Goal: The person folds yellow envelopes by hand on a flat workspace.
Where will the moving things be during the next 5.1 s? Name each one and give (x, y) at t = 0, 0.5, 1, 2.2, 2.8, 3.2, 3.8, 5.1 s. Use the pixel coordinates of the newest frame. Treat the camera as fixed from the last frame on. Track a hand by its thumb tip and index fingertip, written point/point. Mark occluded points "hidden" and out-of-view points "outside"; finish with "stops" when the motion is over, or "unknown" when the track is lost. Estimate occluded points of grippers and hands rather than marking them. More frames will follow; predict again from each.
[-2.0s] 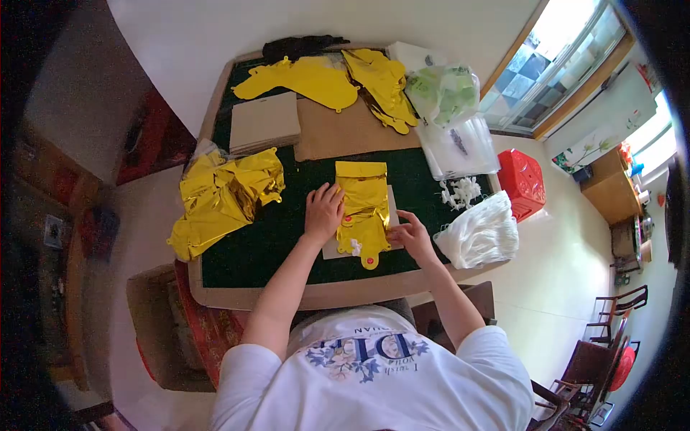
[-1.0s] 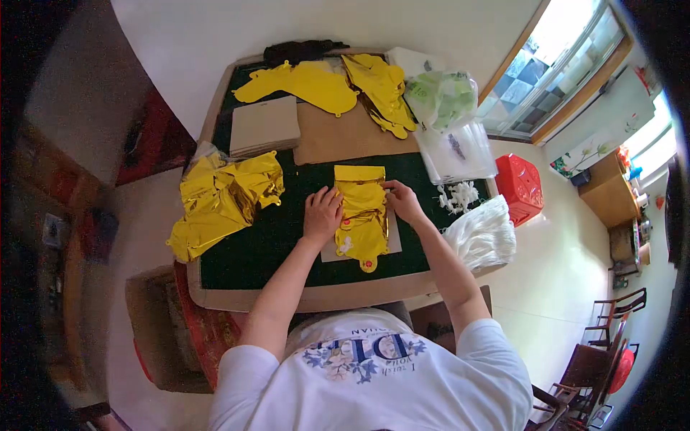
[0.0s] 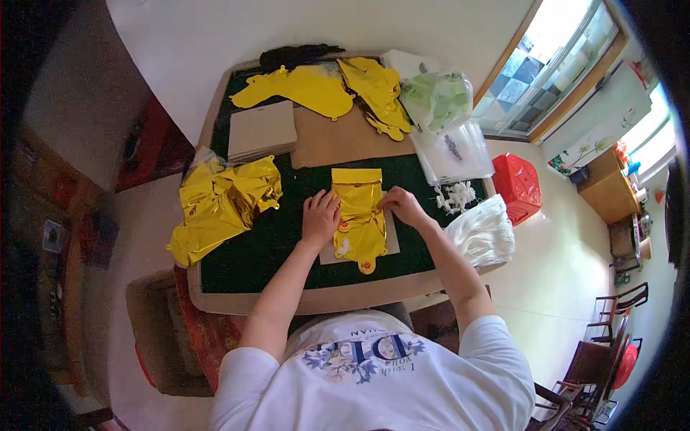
gold foil balloon: (359, 218) (359, 218) (358, 218) (357, 217) (356, 218) (357, 215) (358, 217) (357, 195)
small white paper scrap: (343, 247) (343, 247) (343, 247) (343, 247) (343, 247) (337, 240) (405, 204) (405, 204)
right hand: (386, 205)/(380, 202) (394, 215)/(386, 210) (392, 215)/(387, 206) (384, 233)/(376, 212) (376, 245)/(367, 226) (351, 244)/(348, 235) (392, 233)/(385, 219) (376, 209)/(382, 209)

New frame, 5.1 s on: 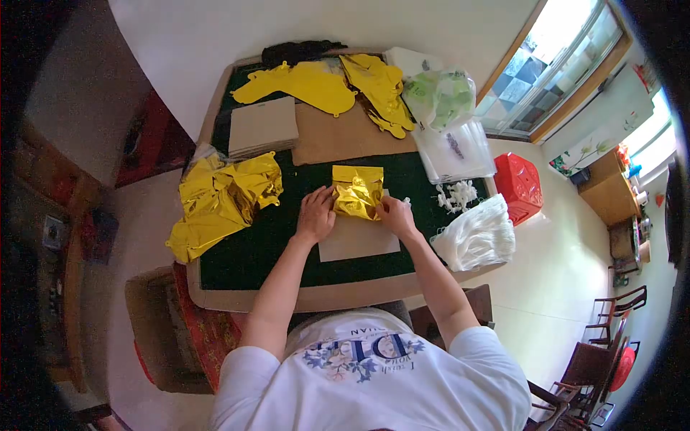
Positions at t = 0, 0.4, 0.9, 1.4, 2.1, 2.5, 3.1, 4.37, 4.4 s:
left hand: (331, 209)/(334, 192) (331, 208)/(334, 192) (332, 211)/(335, 195) (331, 211)/(334, 196) (332, 211)/(335, 192) (337, 208)/(334, 193) (335, 206)/(333, 196) (328, 206)/(326, 206) (329, 205)/(327, 206)
right hand: (377, 207)/(383, 207) (376, 213)/(381, 211) (369, 206)/(378, 209) (368, 209)/(377, 205) (375, 193)/(385, 188) (379, 192)/(385, 187) (351, 218)/(348, 197) stops

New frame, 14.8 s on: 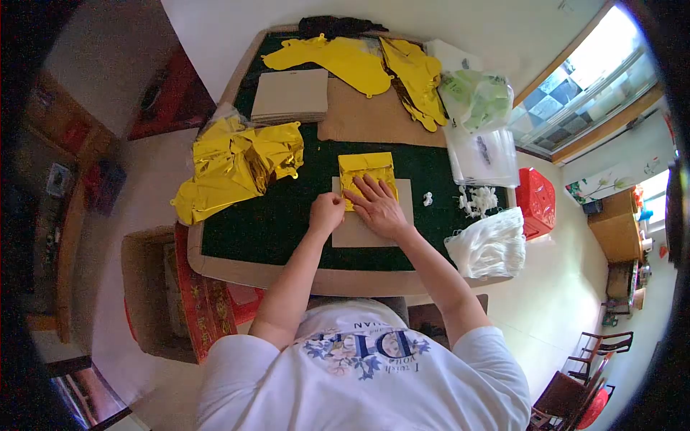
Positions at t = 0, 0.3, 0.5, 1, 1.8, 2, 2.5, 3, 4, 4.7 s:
gold foil balloon: (368, 180) (367, 180) (366, 181) (366, 179) (368, 181) (368, 181) (367, 180) (367, 179) (379, 222) (376, 214)
left hand: (344, 202)/(343, 206) (345, 203)/(344, 195) (342, 218)/(343, 206) (348, 198)/(347, 187) (351, 205)/(353, 187) (352, 205)/(353, 187) (348, 203)/(350, 186) (347, 200)/(350, 187) (352, 225)/(350, 220) (354, 198)/(351, 196)
right hand: (356, 207)/(347, 190) (355, 208)/(348, 191) (355, 207)/(347, 190) (356, 208)/(349, 190) (389, 215)/(388, 195) (388, 214)/(387, 194) (389, 213)/(387, 194) (390, 208)/(387, 194) (408, 233)/(402, 227) (397, 188)/(395, 185)

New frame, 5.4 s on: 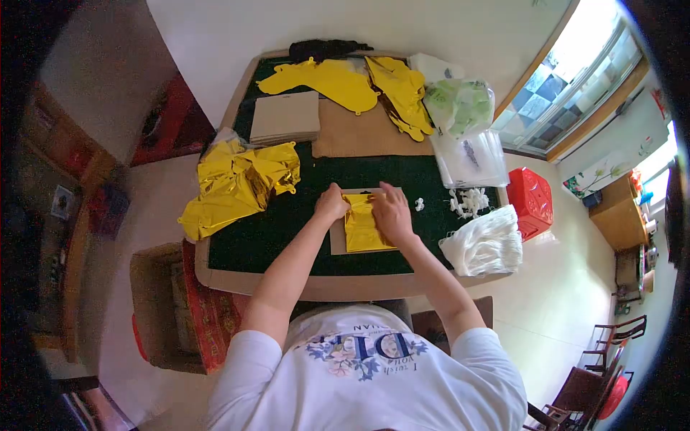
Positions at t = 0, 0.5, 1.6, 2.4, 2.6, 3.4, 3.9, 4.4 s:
left hand: (348, 209)/(338, 194) (346, 199)/(342, 190) (362, 223)/(361, 200) (380, 216)/(382, 195) (381, 220)/(383, 198) unknown
right hand: (378, 202)/(379, 192) (365, 214)/(368, 194) (389, 196)/(391, 192) (387, 218)/(384, 208) (408, 220)/(404, 206) (405, 226)/(400, 209) (399, 227)/(394, 218) (407, 218)/(399, 205)

